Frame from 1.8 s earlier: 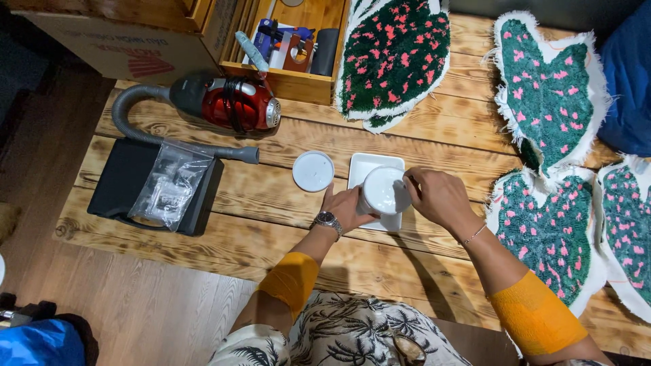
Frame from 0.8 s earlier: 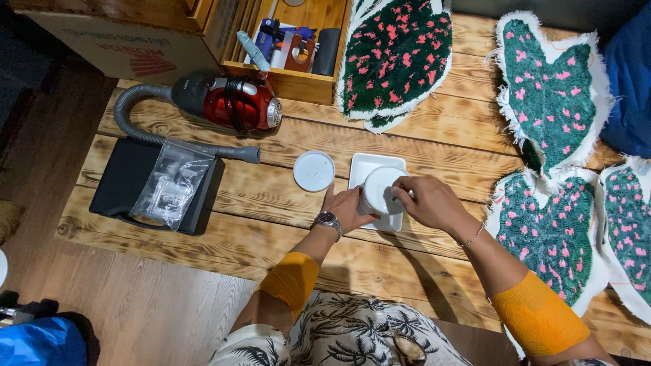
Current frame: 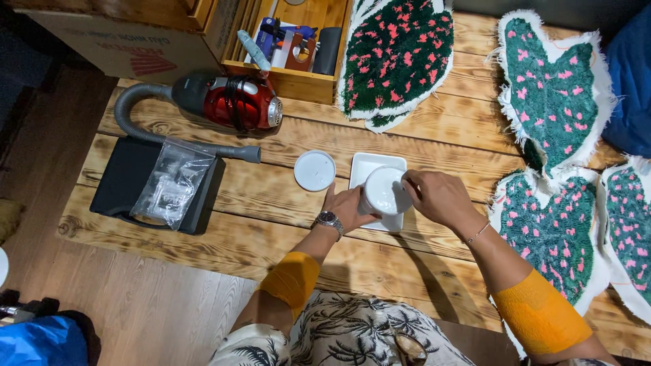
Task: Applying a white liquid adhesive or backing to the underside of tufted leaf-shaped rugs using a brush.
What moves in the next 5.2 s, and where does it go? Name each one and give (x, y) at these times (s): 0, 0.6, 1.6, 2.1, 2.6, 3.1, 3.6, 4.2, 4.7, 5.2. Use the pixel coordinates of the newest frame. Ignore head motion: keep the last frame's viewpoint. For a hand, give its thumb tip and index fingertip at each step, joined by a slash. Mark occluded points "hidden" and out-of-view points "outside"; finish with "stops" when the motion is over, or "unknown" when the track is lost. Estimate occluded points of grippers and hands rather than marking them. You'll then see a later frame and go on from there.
thin dark-handled brush: (401, 182) (391, 190) (399, 174) (402, 180) (398, 195) (394, 184) (408, 175) (408, 173) (404, 177) (403, 177)
right hand: (402, 185)/(405, 183) (391, 189)/(392, 187) (401, 176)/(401, 174) (403, 182)/(405, 178) (397, 189)/(398, 187) (395, 186)/(394, 185) (417, 168)/(414, 171) (421, 164)/(418, 168) (408, 173)/(406, 174) (410, 175)/(407, 175)

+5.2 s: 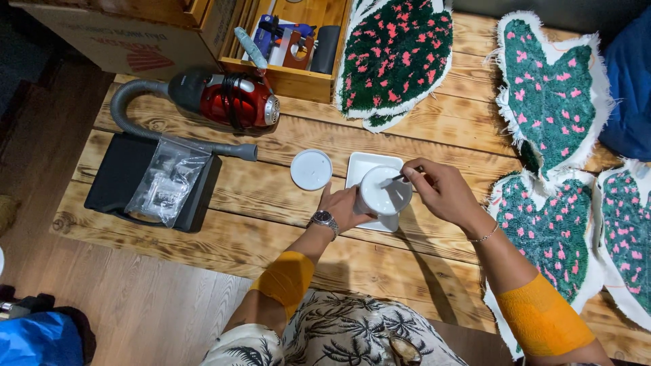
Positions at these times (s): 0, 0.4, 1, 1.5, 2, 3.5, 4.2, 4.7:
thin dark-handled brush: (400, 177) (398, 179) (402, 181) (402, 189) (405, 191) (397, 173) (385, 188) (394, 188)
right hand: (406, 175)/(404, 176) (402, 178)/(401, 177) (406, 182)/(405, 179) (403, 187)/(403, 183) (408, 187)/(408, 183) (396, 177)/(399, 174) (386, 183)/(385, 183) (392, 185)/(392, 183)

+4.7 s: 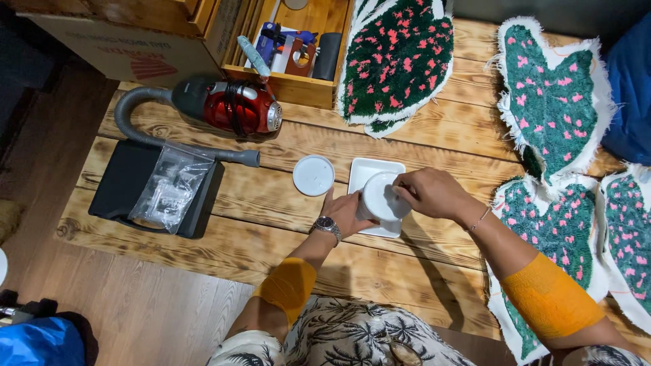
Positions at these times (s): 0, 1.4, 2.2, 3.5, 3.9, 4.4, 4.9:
thin dark-handled brush: (397, 194) (393, 182) (388, 184) (389, 194) (392, 195) (392, 178) (381, 187)
left hand: (378, 226)/(360, 194) (379, 226)/(362, 194) (386, 229)/(360, 180) stops
right hand: (395, 191)/(395, 189) (394, 183)/(393, 180) (392, 191)/(390, 185) (391, 196)/(390, 192) (391, 195)/(391, 191) (391, 184)/(393, 179) (385, 192)/(382, 187)

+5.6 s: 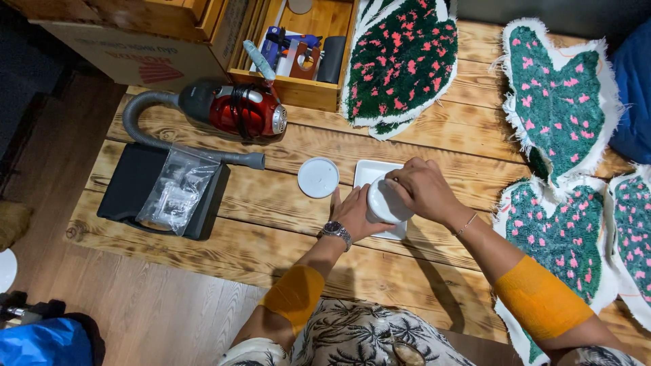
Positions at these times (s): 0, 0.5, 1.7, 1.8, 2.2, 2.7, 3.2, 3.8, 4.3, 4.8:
thin dark-handled brush: (388, 181) (385, 191) (390, 178) (384, 186) (385, 182) (387, 182) (383, 186) (402, 183) (389, 182) (394, 192)

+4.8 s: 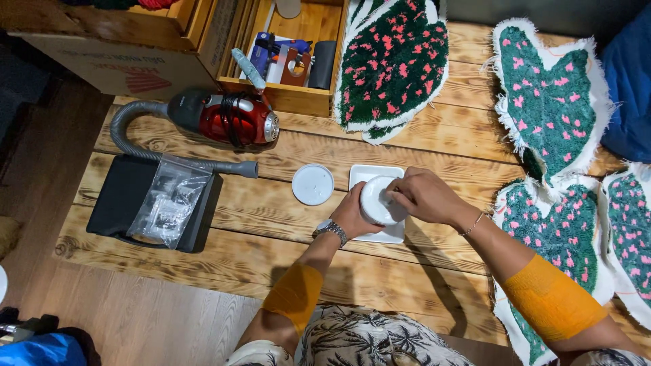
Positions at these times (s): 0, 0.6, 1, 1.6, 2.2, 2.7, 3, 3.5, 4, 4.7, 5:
thin dark-handled brush: (390, 197) (382, 194) (388, 197) (390, 192) (408, 188) (394, 186) (393, 204) (405, 197) (409, 181) (409, 184) (406, 185)
right hand: (389, 196)/(388, 192) (386, 196)/(384, 192) (391, 196)/(389, 192) (390, 192)/(390, 189) (412, 192)/(409, 185) (404, 188)/(399, 182) (398, 205)/(395, 199) (410, 198)/(409, 193) (432, 171)/(425, 167) (419, 186)/(414, 180) (416, 183)/(409, 181)

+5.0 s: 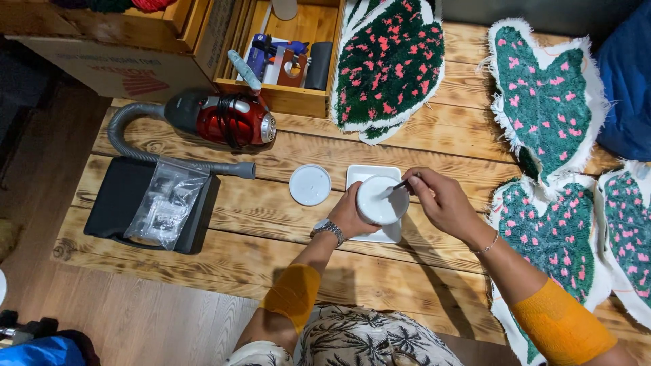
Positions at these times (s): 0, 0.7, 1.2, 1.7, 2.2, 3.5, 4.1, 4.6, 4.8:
thin dark-handled brush: (400, 185) (399, 198) (397, 197) (395, 186) (399, 186) (399, 191) (392, 199) (393, 188) (398, 197)
right hand: (410, 183)/(404, 181) (404, 196)/(402, 192) (405, 192)/(401, 192) (410, 184)/(405, 181) (408, 189)/(405, 184) (403, 191)/(402, 184) (400, 195)/(397, 193) (407, 186)/(403, 183) (403, 193)/(403, 189)

